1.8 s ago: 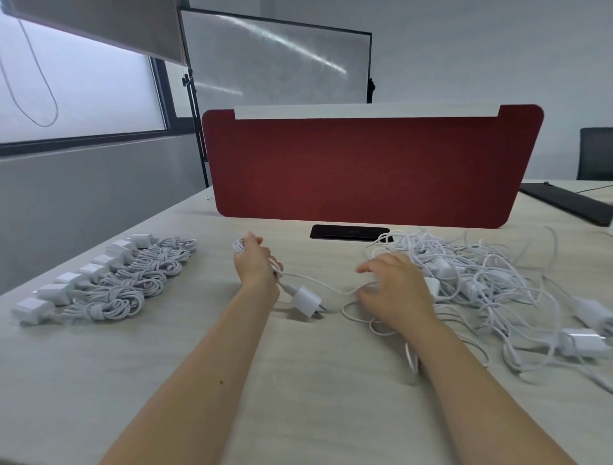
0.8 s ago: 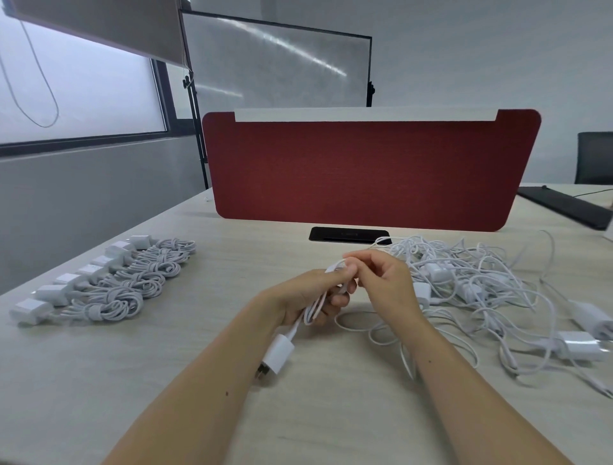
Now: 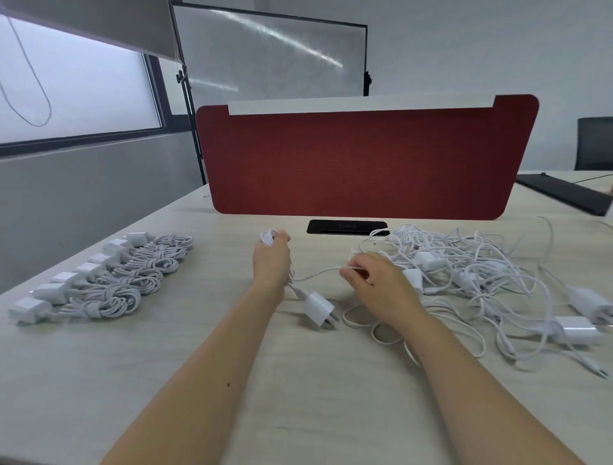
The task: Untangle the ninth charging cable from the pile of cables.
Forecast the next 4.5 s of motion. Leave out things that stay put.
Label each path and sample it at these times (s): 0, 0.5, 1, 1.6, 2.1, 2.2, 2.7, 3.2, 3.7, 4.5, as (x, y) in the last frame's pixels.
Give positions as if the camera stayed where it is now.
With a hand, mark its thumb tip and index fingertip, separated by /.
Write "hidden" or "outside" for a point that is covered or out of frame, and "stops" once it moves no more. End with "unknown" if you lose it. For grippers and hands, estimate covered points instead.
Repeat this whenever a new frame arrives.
white charging cable with plug: (292, 283) (308, 299) (311, 282) (307, 278) (290, 270) (289, 269) (286, 273) (295, 277) (310, 285) (328, 281)
left hand: (284, 237)/(288, 245) (352, 255)/(341, 285) (329, 223)/(350, 231) (321, 226)/(326, 230) (270, 225)/(289, 232) (269, 226)/(287, 233) (262, 231)/(279, 238) (284, 236)/(297, 244) (344, 252)/(346, 261) (341, 297)/(347, 300)
right hand: (342, 270)/(353, 282) (339, 256)/(338, 270) (368, 268)/(360, 265) (355, 242)/(345, 243) (366, 282)/(376, 278) (360, 276)/(369, 265) (369, 254)/(360, 261) (370, 249)/(367, 253) (341, 258)/(336, 251) (334, 266)/(336, 258)

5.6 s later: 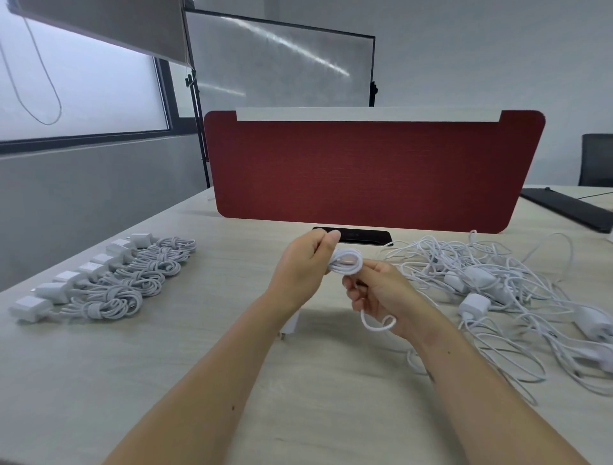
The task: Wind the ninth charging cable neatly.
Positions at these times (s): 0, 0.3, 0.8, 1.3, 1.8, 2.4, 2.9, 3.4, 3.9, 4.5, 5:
white charging cable with plug: (343, 263) (331, 262) (350, 278) (334, 262) (347, 269) (337, 281) (335, 258) (329, 273) (330, 269) (336, 270) (337, 267)
left hand: (334, 229)/(322, 256) (324, 229)/(314, 256) (348, 241)/(333, 274) (325, 229)/(310, 256) (333, 226)/(328, 262) (333, 248)/(334, 241) (307, 224)/(319, 224) (332, 247)/(336, 275) (338, 254)/(346, 248) (341, 253)/(353, 249) (339, 252)/(348, 247)
right hand: (340, 267)/(333, 272) (325, 295)/(309, 297) (362, 249)/(358, 264) (316, 293)/(307, 311) (343, 252)/(344, 269) (346, 258)/(344, 276) (331, 270)/(324, 287) (340, 260)/(341, 285) (347, 269)/(345, 287) (353, 250)/(355, 255) (358, 248)/(347, 252)

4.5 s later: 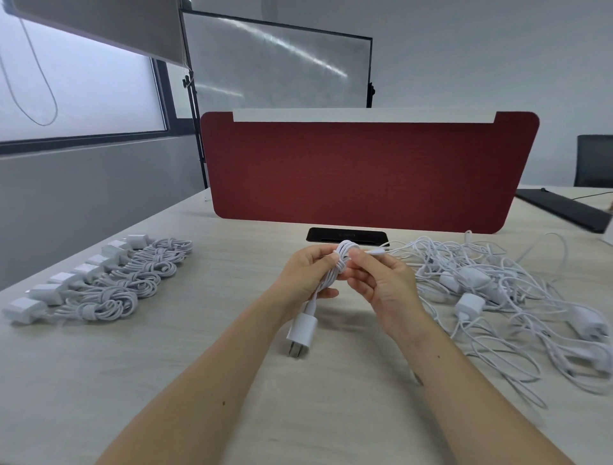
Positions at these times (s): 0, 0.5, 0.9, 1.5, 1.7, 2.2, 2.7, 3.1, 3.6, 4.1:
white charging cable with plug: (331, 270) (333, 268) (333, 271) (320, 271) (322, 276) (330, 281) (340, 274) (343, 281) (341, 274) (339, 286)
left hand: (336, 254)/(348, 249) (334, 253)/(343, 248) (342, 256)/(341, 256) (340, 270)/(336, 242) (340, 278)/(337, 256) (344, 281)/(342, 261) (354, 282)/(353, 265) (358, 297)/(355, 270) (346, 277)/(355, 260) (363, 285)/(348, 248)
right hand: (348, 250)/(350, 256) (353, 249)/(342, 252) (353, 249)/(343, 255) (341, 257)/(333, 264) (339, 262)/(336, 271) (342, 264)/(346, 275) (345, 273)/(346, 268) (349, 278)/(347, 276) (357, 275)/(344, 278) (351, 264)/(353, 285)

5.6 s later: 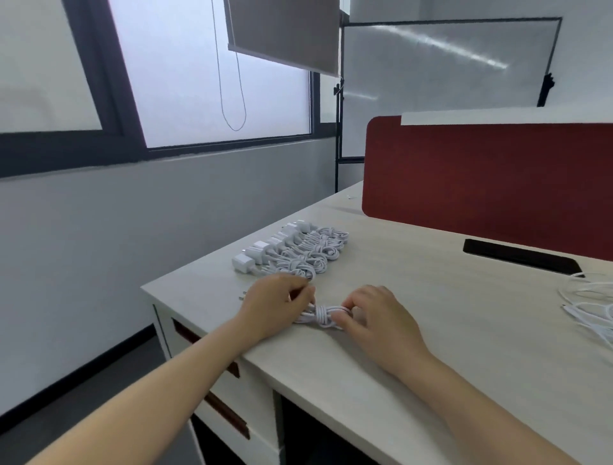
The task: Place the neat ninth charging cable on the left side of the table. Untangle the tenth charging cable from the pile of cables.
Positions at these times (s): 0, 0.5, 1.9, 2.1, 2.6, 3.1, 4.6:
white charging cable with plug: (319, 315) (276, 283) (298, 284) stops
white charging cable with plug: outside outside outside outside outside outside (507, 318)
left hand: (311, 285)/(309, 301) (273, 267)/(284, 257) (516, 311)/(546, 304) (579, 324)/outside outside outside (509, 285)/(514, 285)
right hand: (332, 312)/(345, 319) (294, 283)/(302, 286) (547, 353)/(524, 337) outside outside outside (554, 311)/(542, 292)

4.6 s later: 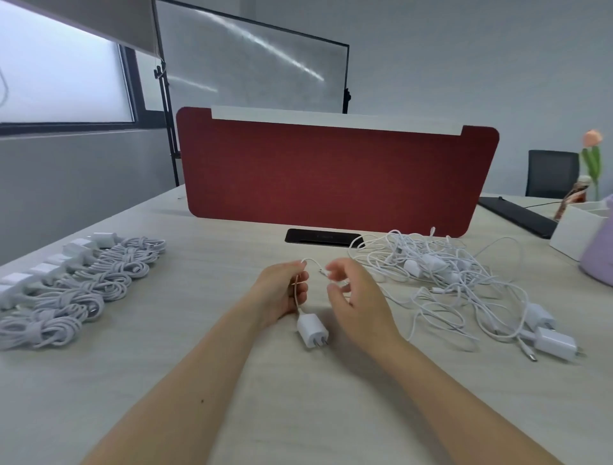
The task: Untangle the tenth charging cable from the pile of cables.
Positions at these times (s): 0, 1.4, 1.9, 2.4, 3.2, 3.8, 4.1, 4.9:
white charging cable with plug: (308, 297) (301, 306) (306, 319) (308, 299) (296, 301) (301, 300) (299, 301) (289, 302)
left hand: (306, 268)/(310, 268) (276, 260)/(299, 269) (338, 270)/(326, 296) (301, 252)/(319, 266) (253, 253)/(272, 260) (287, 257)/(303, 270) (290, 259)/(307, 272) (293, 252)/(297, 279)
right hand: (331, 285)/(323, 271) (338, 278)/(337, 289) (335, 272)/(329, 276) (315, 301)/(319, 273) (355, 278)/(354, 286) (322, 287)/(310, 266) (321, 288)/(328, 298) (330, 270)/(330, 283)

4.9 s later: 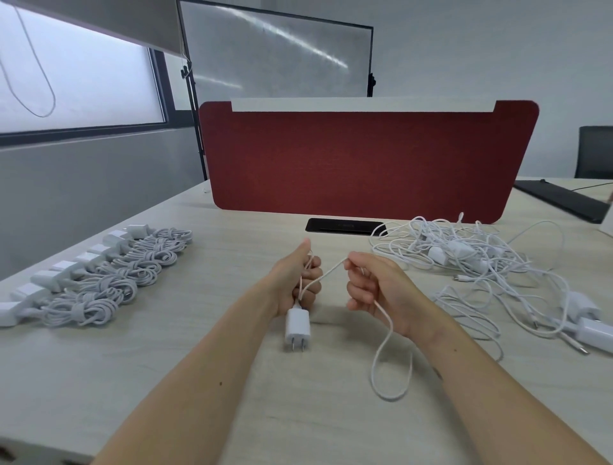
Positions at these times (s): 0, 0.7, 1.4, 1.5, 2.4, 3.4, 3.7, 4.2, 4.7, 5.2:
white charging cable with plug: (306, 288) (317, 305) (293, 291) (288, 292) (319, 306) (289, 290) (308, 293) (321, 300) (312, 277) (284, 284)
left hand: (310, 239)/(314, 265) (347, 254)/(342, 282) (266, 237)/(279, 252) (269, 230)/(276, 250) (351, 254)/(343, 284) (283, 229)/(288, 251) (314, 236)/(320, 264) (361, 249)/(341, 290) (302, 239)/(329, 252) (263, 237)/(273, 250)
right hand: (346, 255)/(345, 269) (352, 260)/(340, 262) (330, 290)/(332, 305) (332, 289)/(341, 302) (357, 259)/(353, 262) (335, 300)/(346, 306) (345, 272)/(350, 283) (354, 248)/(355, 263) (342, 276)/(335, 282) (339, 290)/(344, 304)

